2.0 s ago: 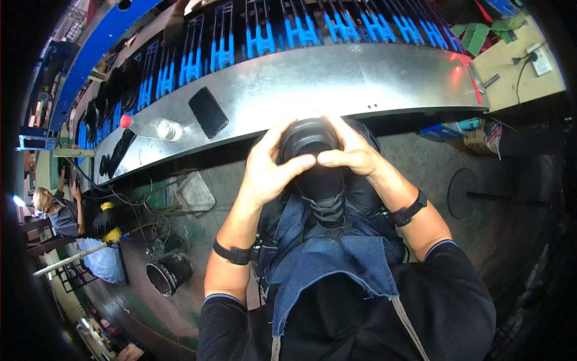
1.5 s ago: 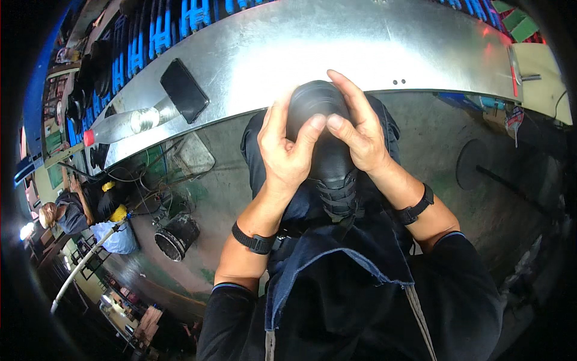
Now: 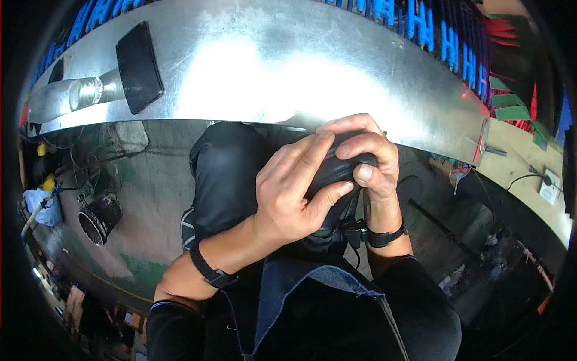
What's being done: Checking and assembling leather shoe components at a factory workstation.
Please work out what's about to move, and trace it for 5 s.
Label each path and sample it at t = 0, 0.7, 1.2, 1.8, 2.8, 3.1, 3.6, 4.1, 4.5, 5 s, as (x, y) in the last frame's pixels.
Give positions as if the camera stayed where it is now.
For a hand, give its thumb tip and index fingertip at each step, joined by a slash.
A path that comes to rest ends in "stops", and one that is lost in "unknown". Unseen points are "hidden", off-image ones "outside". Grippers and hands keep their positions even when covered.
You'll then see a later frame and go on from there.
black leather shoe: (337, 180) (328, 292) (276, 317) (242, 324) (336, 118) outside outside stops
left hand: (342, 183)/(329, 133) (313, 306)/(308, 306) (288, 308)/(239, 270) (231, 306)/(200, 237) (322, 108)/(296, 67) unknown
right hand: (359, 178)/(337, 153) (364, 309)/(357, 223) (288, 329)/(306, 265) (245, 290)/(240, 282) (409, 113)/(401, 93) (364, 92)/(385, 67) (360, 95)/(376, 75) (310, 198)/(308, 186) (435, 196)/(434, 193) (422, 172)/(423, 168)

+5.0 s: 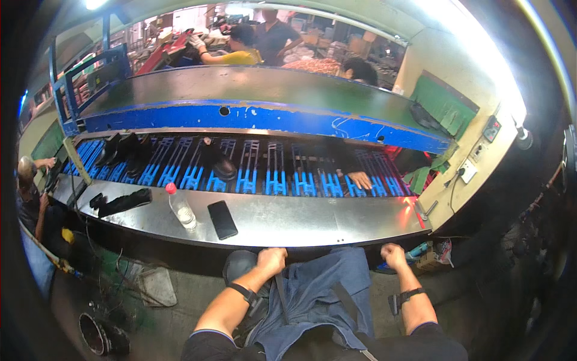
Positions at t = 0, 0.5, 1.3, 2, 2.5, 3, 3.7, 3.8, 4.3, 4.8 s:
left hand: (283, 260)/(284, 259) (269, 269)/(268, 257) (222, 249)/(222, 245) (311, 190)/(313, 191) (305, 193)/(304, 195) (319, 201)/(318, 200) stops
right hand: (381, 252)/(382, 251) (296, 229)/(294, 225) (316, 229)/(312, 227) (314, 187)/(308, 188) (298, 195)/(296, 196) (311, 200)/(310, 200) stops

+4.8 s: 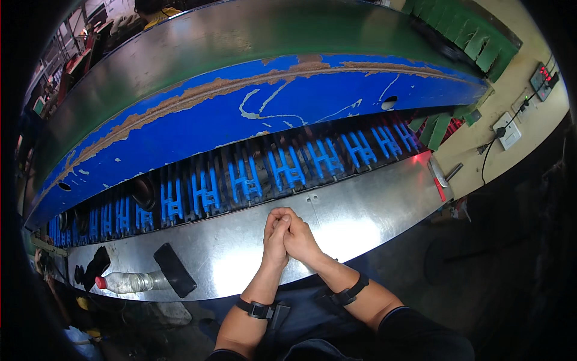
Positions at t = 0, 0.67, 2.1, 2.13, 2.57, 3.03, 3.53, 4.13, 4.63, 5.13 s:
left hand: (285, 217)/(286, 211) (289, 221)/(290, 213) (299, 212)/(298, 210) (298, 212)/(296, 210) (301, 210)/(299, 207) (302, 210)/(298, 207) (303, 210)/(300, 208) (306, 211)/(304, 207) (278, 221)/(281, 218) (281, 219)/(279, 213)
right hand: (279, 221)/(275, 213) (282, 225)/(277, 214) (296, 218)/(287, 213) (295, 216)/(287, 212) (299, 212)/(291, 208) (307, 212)/(299, 205) (309, 214)/(301, 209) (301, 225)/(292, 221) (268, 225)/(263, 216) (272, 225)/(266, 219)

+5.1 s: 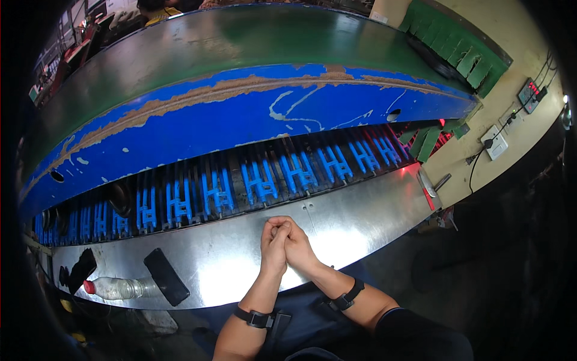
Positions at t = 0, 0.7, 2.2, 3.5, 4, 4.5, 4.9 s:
left hand: (284, 224)/(282, 218) (281, 221)/(283, 219) (289, 221)/(288, 216) (293, 219)/(293, 215) stops
right hand: (275, 229)/(269, 223) (274, 228)/(269, 219) (282, 226)/(274, 219) (286, 223)/(279, 216) stops

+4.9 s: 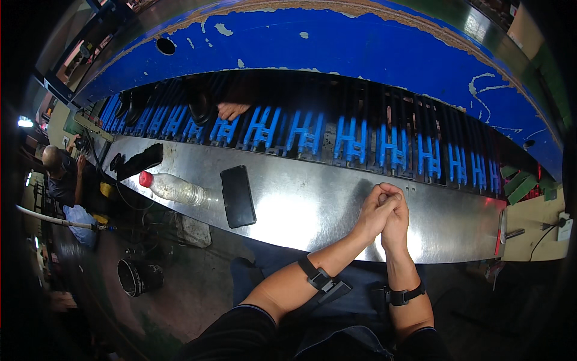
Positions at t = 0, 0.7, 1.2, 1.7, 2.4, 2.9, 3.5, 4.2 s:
right hand: (384, 200)/(381, 187) (386, 200)/(382, 187) (389, 198)/(384, 187) (389, 200)/(385, 188) (390, 199)/(387, 188) (390, 197)/(385, 187) (382, 198)/(379, 187) (372, 197)/(370, 186)

